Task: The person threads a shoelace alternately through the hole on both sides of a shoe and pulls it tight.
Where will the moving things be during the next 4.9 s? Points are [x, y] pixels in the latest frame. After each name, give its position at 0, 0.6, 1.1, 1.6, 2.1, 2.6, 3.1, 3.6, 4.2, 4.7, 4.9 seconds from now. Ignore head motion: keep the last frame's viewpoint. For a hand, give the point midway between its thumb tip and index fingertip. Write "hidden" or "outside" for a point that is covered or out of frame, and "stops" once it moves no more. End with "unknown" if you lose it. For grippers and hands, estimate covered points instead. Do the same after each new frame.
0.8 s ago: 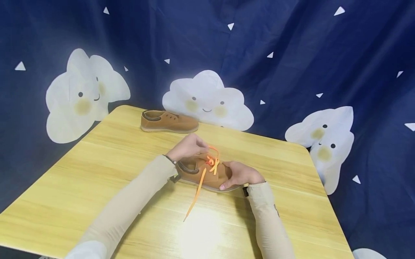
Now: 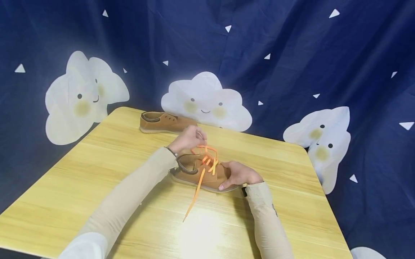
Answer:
brown leather shoe: [205, 176] [206, 176] [206, 175] [206, 175] [207, 176] [209, 178] [206, 175] [206, 175] [208, 175] [223, 171] [230, 170]
orange shoelace: [209, 165] [209, 164] [210, 165] [209, 166] [209, 166] [210, 167] [209, 167] [209, 167] [211, 167] [226, 162] [233, 161]
left hand: [205, 142] [196, 130] [206, 148] [205, 154] [207, 156] [197, 175] [189, 157] [179, 168] [185, 171] [200, 165] [209, 164]
right hand: [215, 179] [215, 179] [215, 179] [215, 179] [215, 180] [216, 180] [226, 177] [231, 182] [233, 180] [250, 177] [257, 176]

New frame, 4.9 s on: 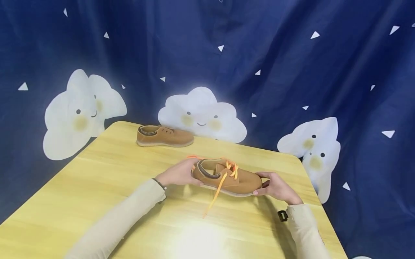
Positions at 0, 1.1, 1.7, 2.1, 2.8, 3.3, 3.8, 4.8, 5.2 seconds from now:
brown leather shoe: [226, 179] [254, 176] [252, 178] [257, 176] stops
brown leather shoe: [165, 137] [165, 137] [165, 137] [165, 137] [165, 137] [165, 137] [168, 140] [175, 145] [180, 150]
orange shoelace: [229, 170] [256, 170] stops
left hand: [205, 174] [233, 174] [229, 174] [211, 165] [132, 137] [127, 138] [127, 137] [143, 147] [149, 153]
right hand: [252, 185] [278, 183] [279, 185] [274, 166] [202, 142] [191, 142] unknown

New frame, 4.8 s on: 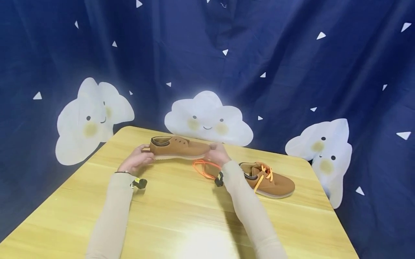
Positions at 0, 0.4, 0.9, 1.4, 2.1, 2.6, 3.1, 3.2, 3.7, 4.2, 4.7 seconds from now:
brown leather shoe: [180, 149] [185, 154] [193, 170] [203, 187] [207, 191] stops
orange shoelace: [206, 169] [206, 169] [206, 169] [206, 169] [206, 169] [206, 169] [201, 166] [202, 166] [203, 166] [195, 163] [192, 160]
left hand: [150, 151] [155, 157] [164, 169] [177, 186] [179, 190] [181, 156] [194, 161] [195, 162] [193, 165] [193, 151] [198, 148]
right hand: [201, 153] [209, 161] [218, 178] [232, 195] [237, 198] [235, 195] [223, 177] [222, 174] [219, 172] [214, 164] [205, 167]

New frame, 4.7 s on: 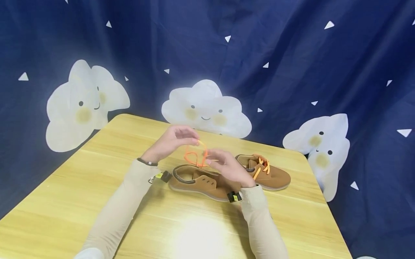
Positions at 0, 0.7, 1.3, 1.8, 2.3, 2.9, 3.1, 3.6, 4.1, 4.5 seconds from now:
orange shoelace: [198, 155] [202, 161] [207, 166] [209, 163] [212, 165] [219, 180] [219, 181] [221, 195] [220, 203] [217, 203]
left hand: [197, 140] [200, 160] [204, 162] [203, 163] [199, 164] [203, 170] [204, 171] [212, 175] [211, 170] [212, 175]
right hand: [204, 159] [209, 161] [207, 165] [213, 168] [217, 171] [209, 177] [212, 181] [211, 183] [213, 196] [210, 195]

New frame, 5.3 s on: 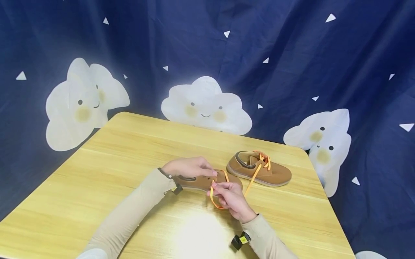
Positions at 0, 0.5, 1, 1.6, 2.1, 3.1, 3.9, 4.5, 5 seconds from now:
orange shoelace: [215, 200] [217, 199] [217, 192] [218, 181] [220, 176] [218, 179] [218, 176] stops
left hand: [212, 180] [215, 178] [220, 164] [212, 171] [213, 172] [212, 168] [214, 167] [215, 157] [210, 173]
right hand: [209, 188] [215, 185] [214, 177] [219, 162] [223, 156] [215, 175] [217, 171] [215, 160] [216, 157]

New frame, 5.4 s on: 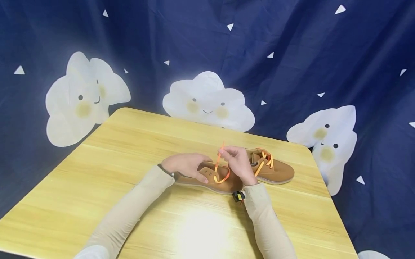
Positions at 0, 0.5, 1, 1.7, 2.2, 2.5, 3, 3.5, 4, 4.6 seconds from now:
orange shoelace: [219, 171] [219, 168] [218, 166] [220, 162] [223, 154] [230, 172] [214, 184] [206, 188] [206, 188] [205, 201]
left hand: [210, 175] [209, 175] [209, 176] [210, 174] [220, 178] [229, 195] [217, 226] [210, 170] [211, 169] [212, 186]
right hand: [218, 151] [220, 147] [222, 145] [232, 137] [231, 138] [232, 138] [237, 135] [231, 135] [222, 131] [219, 170]

